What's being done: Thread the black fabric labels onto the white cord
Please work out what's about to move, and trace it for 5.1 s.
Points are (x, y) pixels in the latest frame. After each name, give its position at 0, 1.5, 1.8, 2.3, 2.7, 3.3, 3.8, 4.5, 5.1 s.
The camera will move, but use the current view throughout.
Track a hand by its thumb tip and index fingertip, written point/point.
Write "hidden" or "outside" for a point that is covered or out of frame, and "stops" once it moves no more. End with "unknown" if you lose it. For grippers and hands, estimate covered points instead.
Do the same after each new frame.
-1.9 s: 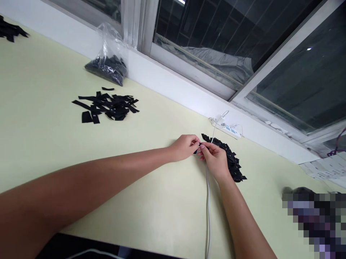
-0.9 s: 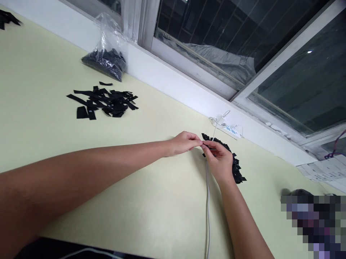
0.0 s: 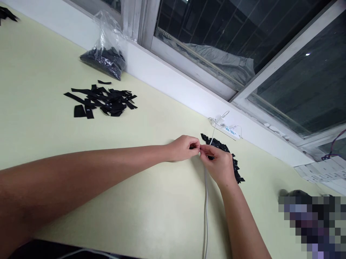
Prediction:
black fabric label: (197, 148) (195, 148) (193, 144) (190, 138) (183, 124) (186, 139) (184, 139) (188, 137) (193, 143)
small black button: hidden hidden (188, 169) hidden hidden hidden hidden hidden (204, 156)
left hand: (199, 151)/(199, 153) (198, 152)/(194, 154) (197, 148)/(196, 150) (193, 134)/(194, 136) (185, 120)/(186, 121) (189, 137)/(185, 137) (187, 143)/(184, 141) (195, 139)/(191, 140) (203, 137)/(198, 144)
right hand: (203, 153)/(199, 148) (200, 151)/(199, 147) (199, 149)/(198, 146) (190, 175)/(195, 174) (190, 169)/(189, 170) (190, 168)/(190, 169) (190, 167)/(191, 169) (190, 164)/(190, 165) (204, 145)/(204, 146)

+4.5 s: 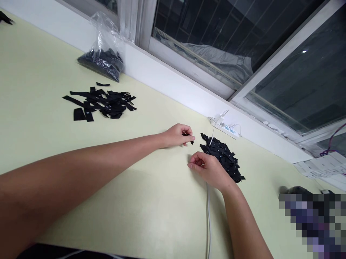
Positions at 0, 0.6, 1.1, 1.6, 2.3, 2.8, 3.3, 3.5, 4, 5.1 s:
black fabric label: (188, 137) (193, 143) (192, 144) (199, 143) (201, 145) (202, 145) stops
left hand: (195, 139)/(191, 140) (203, 137)/(198, 143) (196, 143)/(201, 144) (201, 147)/(202, 147) (199, 147)/(200, 147) (203, 148)/(201, 149) stops
right hand: (190, 164)/(191, 165) (204, 144)/(204, 146) (208, 143)/(209, 144) (207, 143)/(207, 142) (206, 145)/(205, 144) (204, 146)/(205, 143) (201, 147)/(203, 144) (201, 147)/(204, 145) (202, 146)/(205, 144) (204, 144)/(205, 145)

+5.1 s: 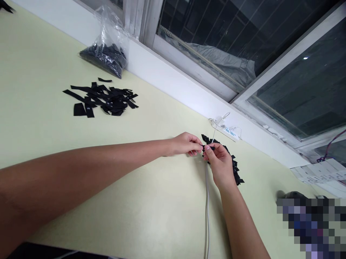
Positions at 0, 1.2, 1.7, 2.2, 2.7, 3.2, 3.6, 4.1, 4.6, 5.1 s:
black fabric label: (205, 147) (206, 148) (220, 148) (214, 148) (214, 148) (198, 152) (198, 152) (202, 149) (206, 149) (212, 149)
left hand: (205, 150)/(203, 151) (204, 150)/(204, 151) (191, 139)/(193, 139) (186, 146)/(185, 146) (185, 146)/(186, 150) (204, 146)/(204, 144) (204, 147)/(205, 145) (206, 145)/(207, 145) (209, 149)/(208, 146) (211, 149)/(209, 145)
right hand: (206, 146)/(207, 147) (206, 147)/(204, 147) (213, 145)/(213, 145) (209, 147)/(208, 146) (207, 147)/(206, 147) (197, 155)/(196, 154) (205, 149)/(203, 148) (207, 147)/(207, 145) (207, 148)/(207, 145) (208, 146)/(211, 146)

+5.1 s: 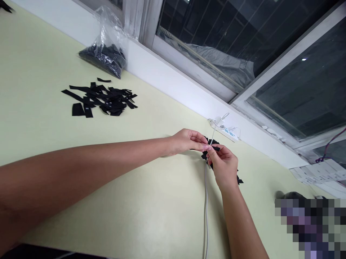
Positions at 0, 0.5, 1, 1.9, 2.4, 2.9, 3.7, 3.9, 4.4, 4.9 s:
black fabric label: (211, 149) (213, 149) (215, 148) (224, 187) (224, 187) hidden hidden hidden hidden hidden
left hand: (210, 149)/(208, 146) (210, 149)/(207, 145) (207, 147)/(207, 144) (200, 144)/(200, 144) (208, 136)/(200, 126) (187, 118)/(175, 118) (137, 110)/(136, 106) (130, 108)/(130, 108) (130, 105)/(134, 105) (148, 112)/(156, 113)
right hand: (207, 146)/(210, 146) (207, 147)/(209, 148) (210, 144)/(210, 147) (227, 151)/(232, 153) (238, 148)/(247, 162) (210, 149)/(220, 164) (215, 149)/(225, 163) (216, 149)/(226, 164) (214, 150)/(224, 164) (212, 150)/(222, 163)

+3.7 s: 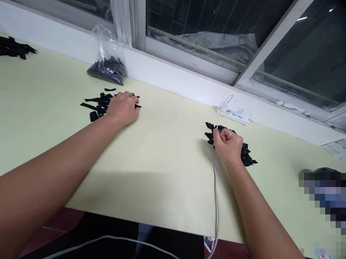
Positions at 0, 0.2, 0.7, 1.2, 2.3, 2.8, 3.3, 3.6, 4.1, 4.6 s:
black fabric label: hidden hidden hidden hidden (173, 122) (195, 125) (200, 132) (200, 133) (196, 135) hidden
left hand: (140, 108)/(138, 106) (134, 108)/(134, 108) (132, 105)/(136, 105) (148, 108)/(155, 108) (177, 118)/(175, 115) (196, 124)/(194, 119) (197, 133)/(207, 129) (197, 133)/(203, 136) (192, 137)/(197, 139) (192, 136)/(195, 138)
right hand: (217, 131)/(228, 143) (217, 131)/(228, 143) (215, 132)/(227, 143) (214, 132)/(225, 143) (194, 135)/(195, 137) (194, 132)/(193, 134) (199, 133)/(198, 134) (199, 134)/(196, 136) (200, 141)/(195, 144) (199, 141)/(193, 144)

